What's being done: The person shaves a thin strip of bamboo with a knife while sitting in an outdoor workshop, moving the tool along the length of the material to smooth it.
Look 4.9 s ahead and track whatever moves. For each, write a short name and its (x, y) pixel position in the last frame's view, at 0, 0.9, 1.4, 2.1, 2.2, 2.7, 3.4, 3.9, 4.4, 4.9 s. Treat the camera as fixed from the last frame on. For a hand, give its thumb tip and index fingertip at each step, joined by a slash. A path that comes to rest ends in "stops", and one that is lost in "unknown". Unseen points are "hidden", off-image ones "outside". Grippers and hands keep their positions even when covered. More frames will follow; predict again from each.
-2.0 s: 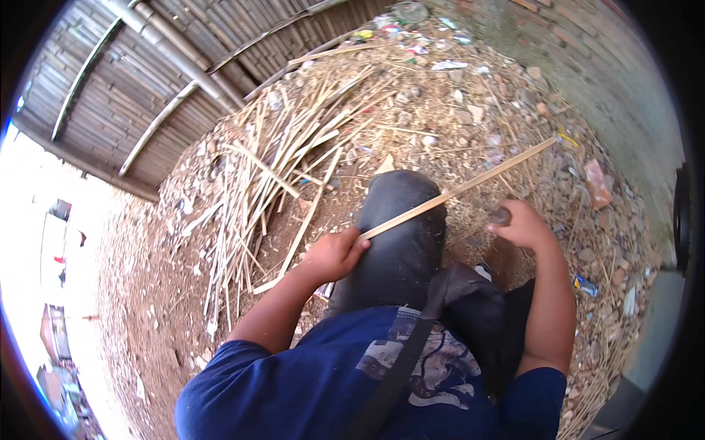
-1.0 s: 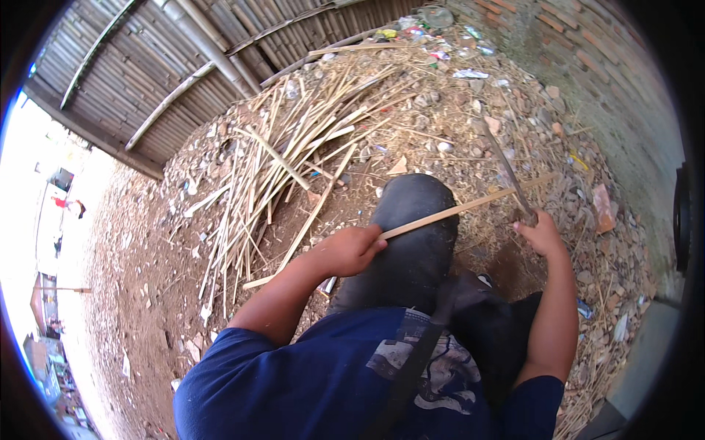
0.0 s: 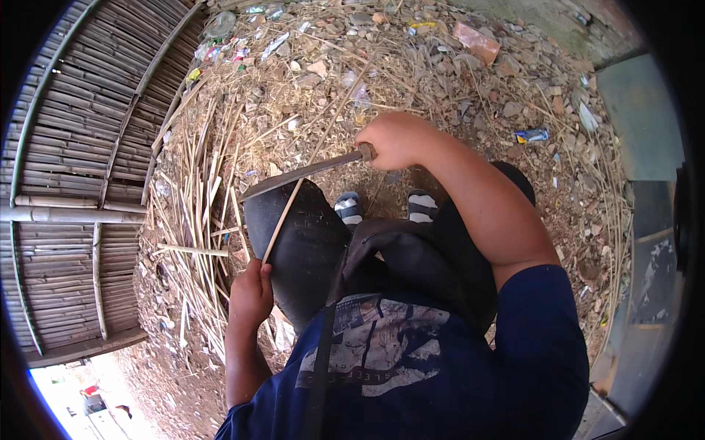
long knife with wooden handle: (308, 170) (310, 160) (315, 125) (333, 154) (373, 106) (402, 55) (457, 55) (482, 93) (466, 87) (467, 94)
flat tan bamboo strip: (293, 198) (295, 190) (306, 186) (303, 203) (296, 209) (182, 215) hidden hidden hidden hidden
left hand: (266, 265)/(262, 273) (264, 261)/(259, 270) (269, 264)/(266, 265) (268, 276)/(264, 276) (262, 282)/(259, 283) (193, 274)/(191, 273) (250, 264)/(242, 268) (245, 237)/(239, 243) (225, 286)/(226, 291) (233, 276)/(226, 282)
right hand: (375, 159)/(379, 148) (382, 156)/(379, 145) (381, 142)/(387, 131) (373, 161)/(373, 143) (395, 131)/(400, 111) (417, 99)/(426, 95) (475, 90)/(485, 90) (498, 128)/(510, 129) (491, 124)/(503, 126) (488, 126)/(499, 126)

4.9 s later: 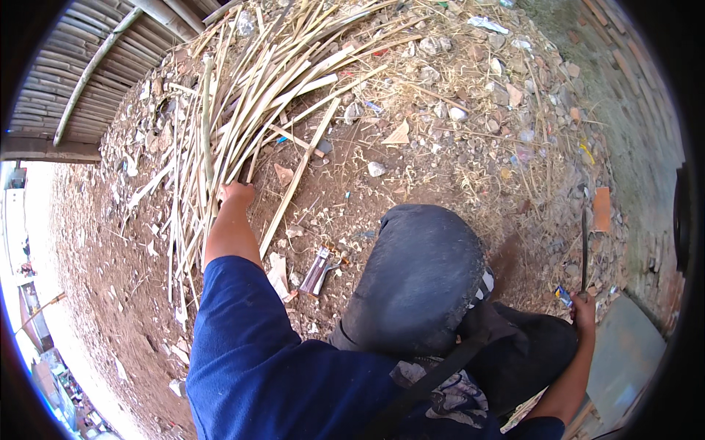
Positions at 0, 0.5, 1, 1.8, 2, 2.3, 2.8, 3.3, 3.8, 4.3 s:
long knife with wooden handle: (584, 258) (583, 256) (586, 229) (583, 228) (550, 230) (489, 259) (519, 235) (551, 206) (546, 204) (553, 209)
thin bamboo strip with dark side: (241, 104) (267, 137) (274, 152) (385, 194) (460, 244) (469, 264) (459, 273) (463, 271) (467, 265) (447, 248)
left hand: (250, 188)/(234, 185) (253, 200)/(247, 196) (263, 219)/(254, 210) (348, 258)/(341, 247) (406, 308)/(386, 303) (410, 322)/(389, 321) (407, 318)/(389, 315) (410, 316)/(388, 315) (409, 315)/(385, 318) (342, 338)/(324, 328)
right hand: (573, 292)/(576, 297) (571, 293)/(576, 299) (575, 274)/(578, 274) (572, 277)/(577, 269) (550, 288)/(558, 273) (517, 292)/(523, 278) (526, 275)/(527, 261) (540, 260)/(540, 252) (537, 260)/(542, 251) (548, 262)/(555, 255)

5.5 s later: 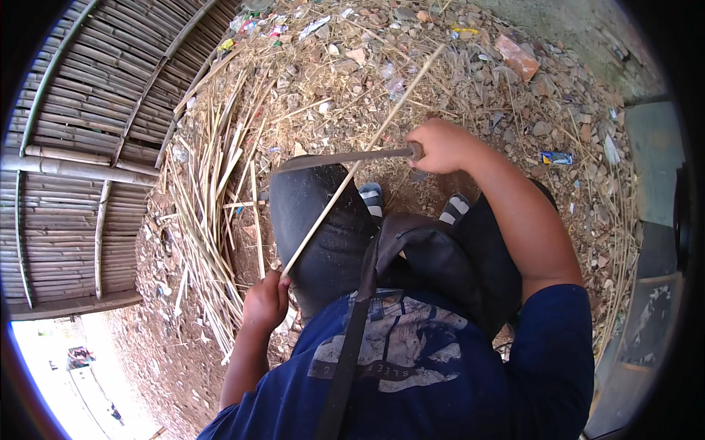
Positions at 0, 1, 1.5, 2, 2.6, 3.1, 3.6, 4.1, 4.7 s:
long knife with wooden handle: (347, 157) (365, 143) (349, 160) (380, 119) (373, 107) (416, 82) (343, 143) (347, 137) (382, 115)
thin bamboo strip with dark side: (335, 200) (346, 198) (346, 196) (331, 196) (323, 198) (326, 195) (323, 196) (320, 197) (325, 202)
left hand: (287, 278)/(279, 281) (290, 275)/(281, 276) (292, 271)/(283, 272) (289, 266)/(281, 269) (287, 264)/(279, 269) (288, 265)/(281, 270) (285, 265)/(276, 275) (279, 262)/(280, 280) (287, 260)/(278, 269)
right hand: (421, 158)/(423, 144) (431, 154)/(433, 137) (420, 167)/(422, 154) (425, 150)/(426, 139) (425, 149)/(427, 138) (445, 118)/(456, 111) (406, 158)/(418, 144) (409, 162)/(415, 145) (425, 152)/(429, 135)

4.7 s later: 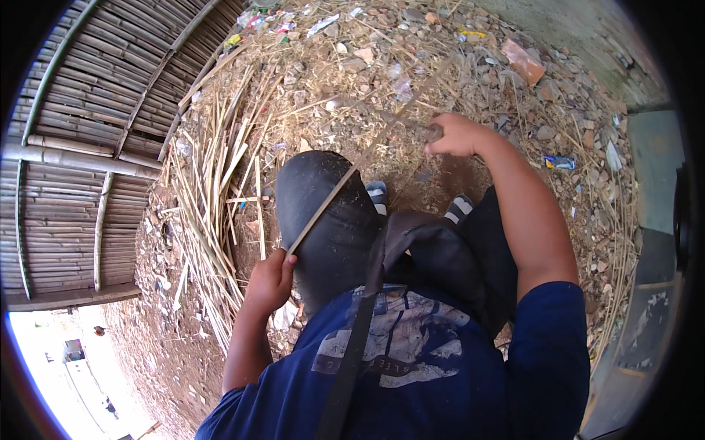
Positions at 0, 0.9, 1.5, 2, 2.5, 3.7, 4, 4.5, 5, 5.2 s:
long knife with wooden handle: (386, 114) (363, 138) (375, 111) (397, 91) (378, 105) (348, 162) (369, 103) (374, 91) (350, 125) (416, 80)
thin bamboo strip with dark side: (329, 199) (330, 198) (330, 189) (332, 184) (340, 184) (341, 174) (334, 167) (335, 164) (315, 171) (315, 177)
left hand: (291, 256)/(282, 266) (292, 252)/(282, 264) (291, 243)/(285, 255) (291, 243)/(284, 254) (288, 258)/(290, 279) (281, 264)/(278, 282) (279, 262)/(283, 283) (280, 256)/(281, 265) (265, 256)/(263, 266) (262, 256)/(258, 267)
right hand: (428, 151)/(432, 134) (423, 158)/(429, 145) (423, 155)/(428, 149) (434, 137)/(438, 125) (429, 145)/(434, 132) (416, 162)/(417, 152) (426, 139)/(427, 132) (422, 138)/(423, 126) (420, 143)/(419, 133) (444, 125)/(446, 117)

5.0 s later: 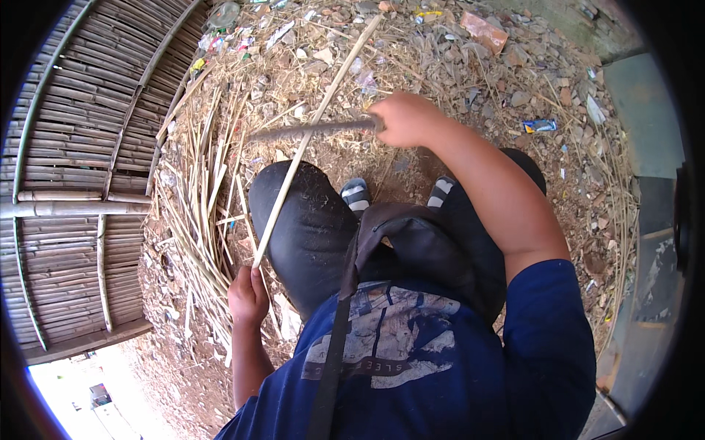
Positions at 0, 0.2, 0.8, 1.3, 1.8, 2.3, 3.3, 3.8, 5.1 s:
long knife with wooden handle: (314, 129) (374, 71) (349, 76) (356, 83) (372, 106) (316, 139) (346, 102) (332, 105) (386, 77)
thin bamboo strip with dark side: (289, 179) (290, 185) (282, 193) (291, 201) (291, 206) (295, 200) (297, 200) (288, 198) (293, 205)
left hand: (253, 270)/(254, 280) (250, 270)/(250, 282) (257, 274)/(250, 287) (259, 270)/(257, 284) (264, 272)/(255, 283) (271, 270)/(262, 278) (269, 264)/(259, 272) (269, 268)/(262, 278) (251, 289)/(246, 297)
right hand: (386, 133)/(385, 124) (410, 110)/(412, 102) (399, 111)/(400, 104) (396, 121)/(400, 110) (399, 128)/(400, 119) (391, 140)/(391, 125) (401, 124)/(407, 119) (392, 127)/(394, 119) (418, 108)/(419, 101)

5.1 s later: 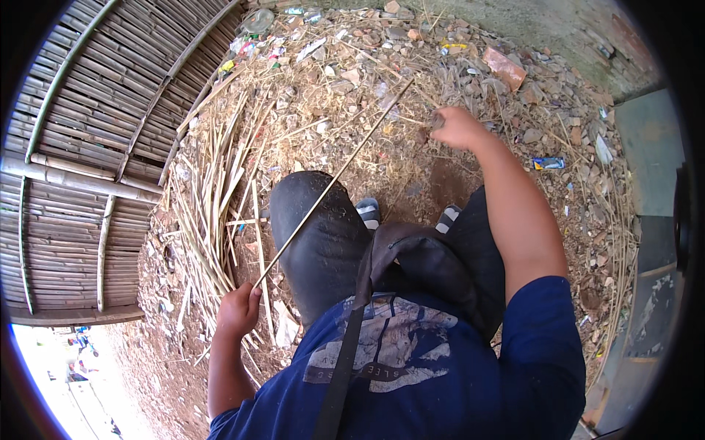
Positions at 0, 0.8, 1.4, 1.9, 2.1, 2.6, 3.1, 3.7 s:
long knife with wooden handle: (408, 104) (455, 95) (457, 87) (442, 82) (429, 91) (466, 131) hidden hidden
thin bamboo strip with dark side: (308, 214) (287, 226) (190, 260) hidden hidden hidden hidden hidden
left hand: (258, 290)/(251, 297) (248, 297)/(243, 304) (217, 300)/(204, 300) (289, 311)/(279, 312) (296, 323)/(286, 326) (293, 312)/(297, 320) (292, 308)/(295, 315) (297, 306)/(301, 313)
right hand: (435, 136)/(436, 129) (460, 120)/(468, 116) (453, 114)/(471, 103) (449, 112)/(458, 112) (453, 113)/(456, 110) (487, 130)/(490, 122) (475, 152)/(483, 148) (476, 157)/(484, 155)

